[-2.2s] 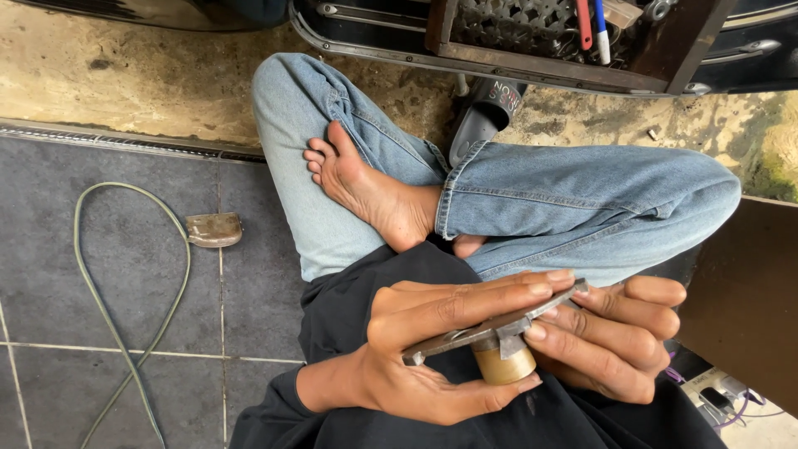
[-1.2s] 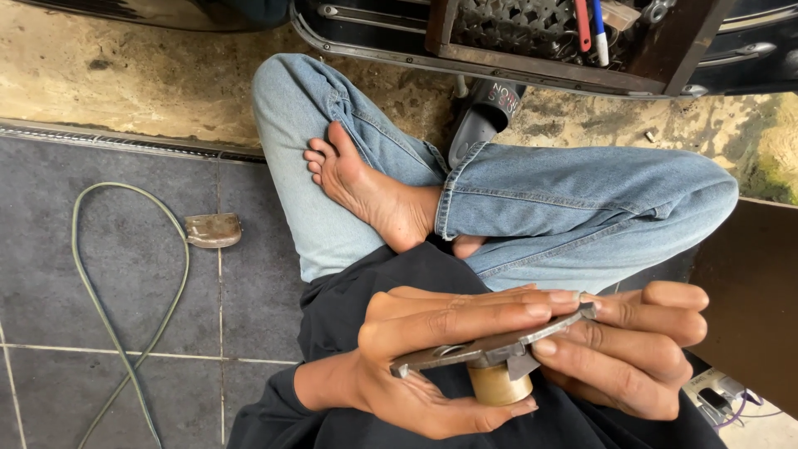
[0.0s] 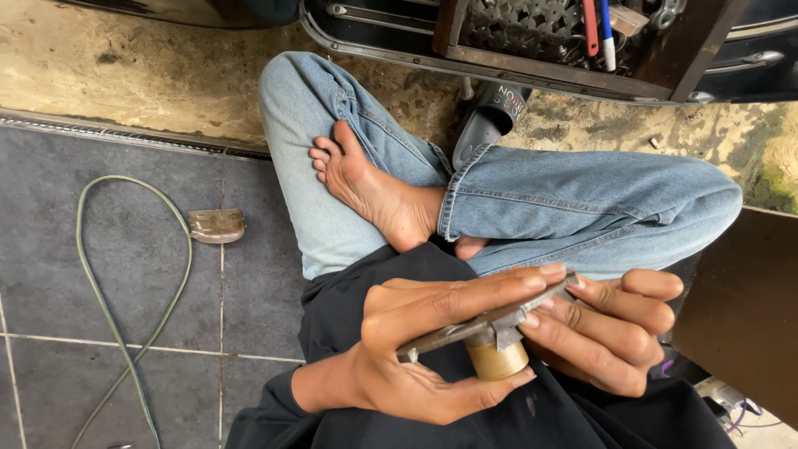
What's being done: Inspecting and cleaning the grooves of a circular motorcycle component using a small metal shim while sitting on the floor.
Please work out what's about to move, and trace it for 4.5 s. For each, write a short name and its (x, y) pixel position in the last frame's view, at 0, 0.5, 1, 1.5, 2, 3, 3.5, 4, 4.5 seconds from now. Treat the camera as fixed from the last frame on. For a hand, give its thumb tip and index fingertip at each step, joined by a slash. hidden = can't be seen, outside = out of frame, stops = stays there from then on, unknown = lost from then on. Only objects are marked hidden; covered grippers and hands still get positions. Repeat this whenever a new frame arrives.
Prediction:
perforated metal clutch plate with brass hub: (487, 327) (488, 332) (486, 331) (488, 305) (483, 309) (471, 311) (463, 308) (480, 333) (483, 335)
small flat metal shim: (507, 335) (516, 342) (509, 339) (508, 318) (498, 320) (492, 318) (537, 296) (523, 344) (504, 348)
left hand: (521, 376)/(530, 279) (525, 394)/(528, 293) (522, 386)/(525, 282) (521, 355)/(525, 250) (507, 347)/(513, 249) (521, 345)/(500, 249) (518, 361)/(500, 257) (534, 379)/(520, 278) (532, 373)/(527, 280)
right hand: (526, 337)/(533, 319) (527, 345)/(539, 324) (518, 334)/(532, 319) (520, 308)/(521, 306) (511, 305)/(513, 302) (511, 335)/(510, 299) (528, 313)/(538, 293) (540, 333)/(541, 325) (541, 345)/(524, 325)

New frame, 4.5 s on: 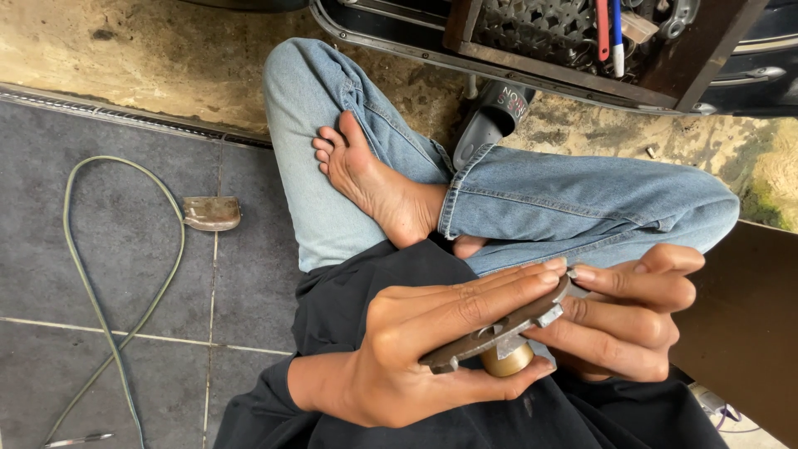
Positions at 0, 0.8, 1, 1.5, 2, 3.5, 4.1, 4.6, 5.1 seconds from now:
perforated metal clutch plate with brass hub: (497, 331) (497, 321) (490, 317) (529, 277) (564, 296) (569, 336) (561, 349) (561, 350) (546, 354)
small flat metal shim: (511, 345) (513, 332) hidden hidden hidden hidden hidden hidden (619, 297)
left hand: (544, 370)/(547, 276) (538, 361)/(539, 267) (541, 375)/(543, 268) (533, 361)/(481, 157) (570, 418)/(575, 260) outside/(634, 290) outside/(633, 301) outside/(637, 301) outside/(617, 303)
right hand: (549, 343)/(531, 323) (548, 364)/(537, 324) (613, 275)/(647, 284) (604, 291)/(599, 271) (627, 291)/(624, 274) (626, 279)/(647, 283) (605, 293)/(635, 297) (602, 272)/(631, 290) (621, 287)/(641, 312)

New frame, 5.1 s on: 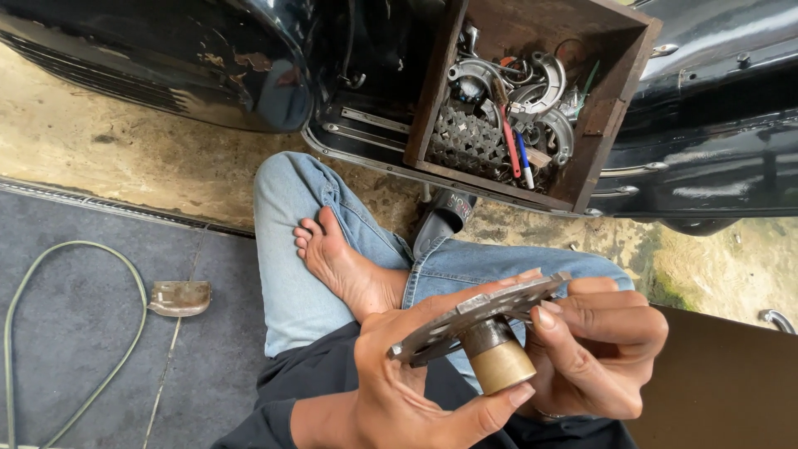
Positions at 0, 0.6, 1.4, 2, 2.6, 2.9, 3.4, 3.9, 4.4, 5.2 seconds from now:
perforated metal clutch plate with brass hub: (481, 324) (475, 320) (464, 317) (463, 314) (471, 320) (468, 319) (457, 308) (464, 323) (469, 339) (456, 340)
small flat metal shim: (526, 319) (511, 315) (490, 309) (474, 318) (484, 329) (475, 327) (531, 320) (512, 335) (497, 350) (477, 372)
left hand: (517, 393)/(506, 287) (509, 382)/(500, 278) (504, 372)/(488, 284) (502, 360)/(479, 275) (506, 376)/(498, 276) (496, 370)/(492, 270) (490, 366)/(477, 274) (498, 396)/(482, 300) (494, 406)/(491, 311) (484, 404)/(470, 323)
right hand: (528, 316)/(537, 322) (508, 310)/(523, 311) (485, 315)/(505, 304) (465, 314)/(487, 303) (494, 310)/(502, 322) (489, 315)/(484, 319) (535, 310)/(535, 321) (527, 338)/(541, 315) (511, 353)/(524, 349) (494, 359)/(500, 357)

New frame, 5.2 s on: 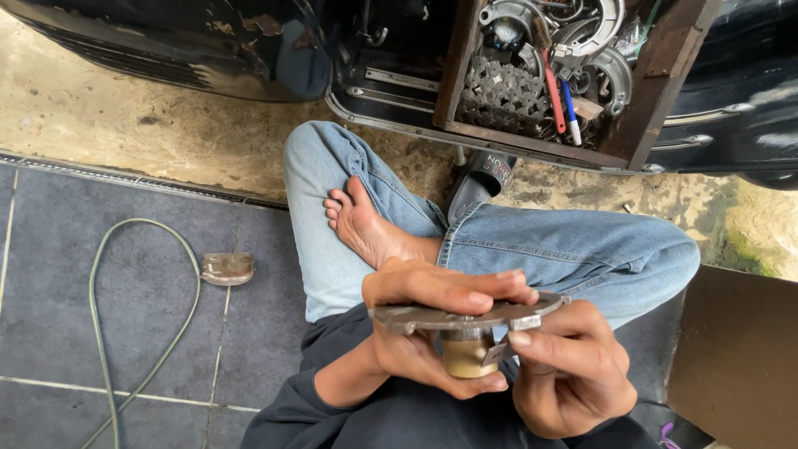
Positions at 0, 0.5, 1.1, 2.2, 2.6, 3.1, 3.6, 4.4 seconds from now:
perforated metal clutch plate with brass hub: (468, 322) (464, 324) (467, 319) (475, 308) (480, 309) (474, 288) (483, 287) (476, 299)
small flat metal shim: (497, 352) (496, 353) (494, 355) (503, 325) (516, 315) (533, 302) (542, 298) (533, 308)
left hand: (499, 390)/(481, 306) (495, 388)/(480, 311) (499, 387)/(487, 304) (511, 359)/(508, 287) (509, 351)/(519, 281) (510, 366)/(505, 271) (473, 336)/(476, 277) (479, 376)/(454, 279)
right hand: (518, 338)/(523, 338) (517, 329)/(521, 329) (516, 341)/(518, 340) (521, 317)/(521, 320) (527, 297)/(527, 302) (543, 306)/(558, 296) (542, 312)/(572, 296) (529, 320)/(560, 298)

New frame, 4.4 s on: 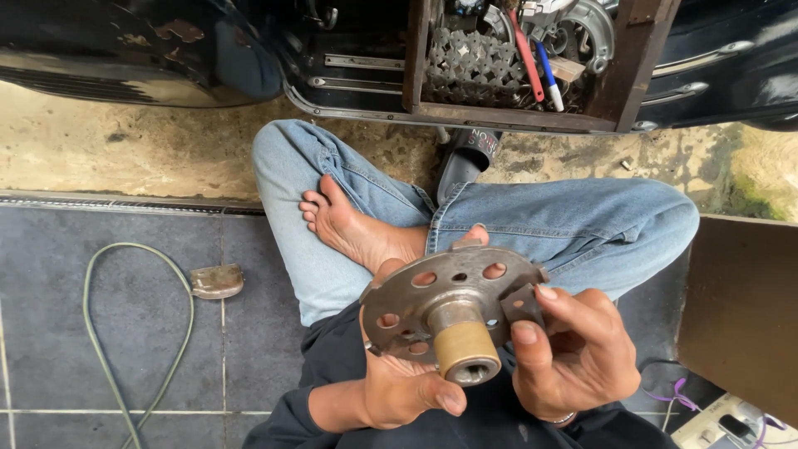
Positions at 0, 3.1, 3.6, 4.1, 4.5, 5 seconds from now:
perforated metal clutch plate with brass hub: (453, 309) hidden hidden (458, 341) (457, 328) (449, 330)
small flat metal shim: (521, 306) (508, 341) (506, 337) (502, 334) (495, 322) (491, 316)
right hand: (517, 319)/(549, 292) (515, 366)/(530, 349) (512, 355)/(527, 343) (507, 355)/(519, 341) (501, 341)/(514, 326) (496, 331)/(508, 310)

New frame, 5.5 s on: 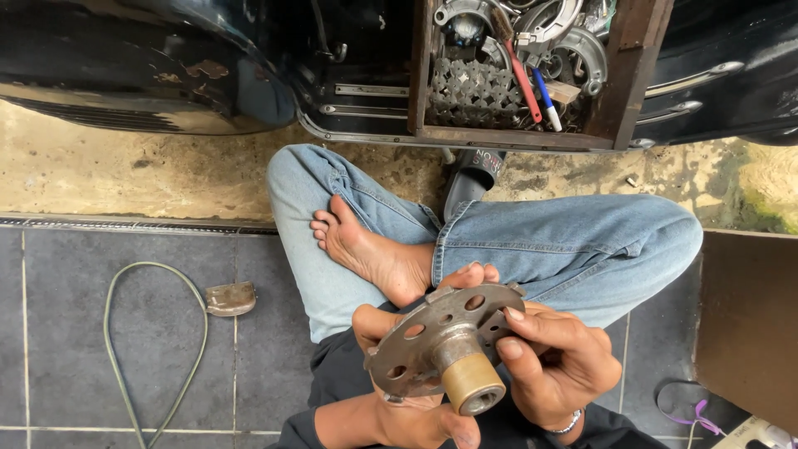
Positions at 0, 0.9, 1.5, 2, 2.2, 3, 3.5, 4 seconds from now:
perforated metal clutch plate with brass hub: (451, 342) (452, 342) (432, 339) (436, 343) (446, 347) (452, 353) (440, 342) (439, 344)
small flat metal shim: (495, 328) (513, 330) (539, 317) (524, 305) (523, 300) (520, 300) (516, 308) (528, 313)
left hand: (471, 441)/(417, 334) (462, 440)/(425, 327) (417, 394)/(396, 323) (406, 375)/(364, 318) (427, 361)/(391, 328) (425, 385)/(422, 343) (480, 425)/(394, 364) (470, 431)/(401, 328)
right hand: (503, 344)/(518, 318) (518, 345)/(536, 326) (549, 329)/(562, 305) (533, 321)/(547, 294) (532, 317)/(542, 287) (530, 317)/(533, 283) (523, 339)/(525, 283) (533, 338)/(540, 287)

